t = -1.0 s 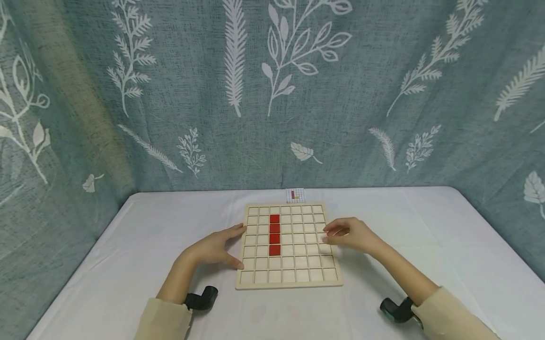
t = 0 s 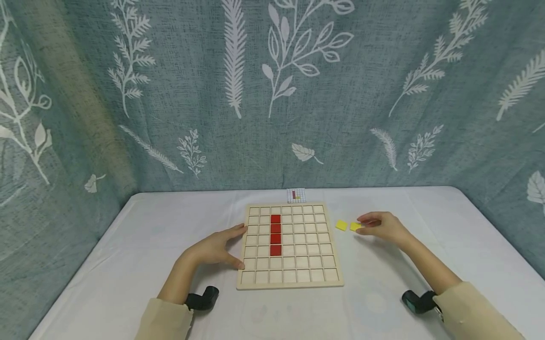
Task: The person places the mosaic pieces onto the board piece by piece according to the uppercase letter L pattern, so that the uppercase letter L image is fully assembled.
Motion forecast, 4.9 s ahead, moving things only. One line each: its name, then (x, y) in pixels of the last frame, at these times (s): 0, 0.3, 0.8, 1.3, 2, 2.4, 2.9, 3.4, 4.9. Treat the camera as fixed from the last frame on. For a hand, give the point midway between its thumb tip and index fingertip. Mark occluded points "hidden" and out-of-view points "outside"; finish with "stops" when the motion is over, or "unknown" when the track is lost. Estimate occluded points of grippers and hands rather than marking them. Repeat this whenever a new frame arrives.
yellow square mosaic tile: (355, 227) (355, 227) (355, 230) (354, 236) (357, 233) (353, 233) (330, 236) (305, 241) (287, 249)
right hand: (343, 223) (343, 224) (342, 229) (341, 235) (344, 232) (340, 232) (319, 236) (294, 241) (276, 247)

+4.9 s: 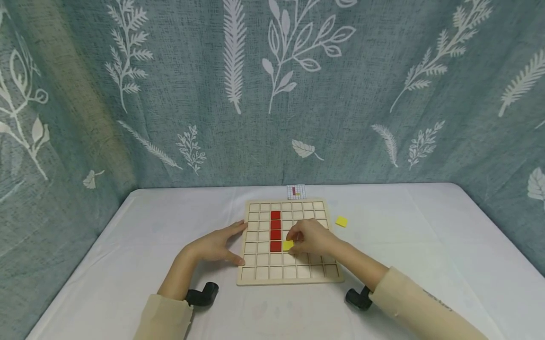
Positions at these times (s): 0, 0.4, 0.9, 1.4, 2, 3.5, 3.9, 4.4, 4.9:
yellow square mosaic tile: (341, 222) (341, 222) (341, 222) (341, 222) (341, 222) (342, 225) (343, 235) (343, 237) (346, 231)
right hand: (277, 245) (276, 244) (285, 242) (313, 236) (333, 220) (329, 225) (330, 233) (330, 235) (334, 232)

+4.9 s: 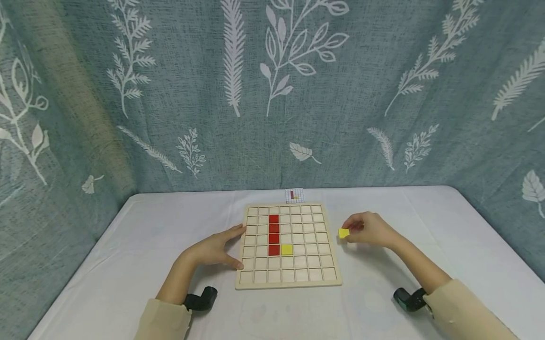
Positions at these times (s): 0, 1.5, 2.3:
yellow square mosaic tile: (344, 232) (305, 247) (299, 248)
right hand: (332, 234) (294, 247) (287, 247)

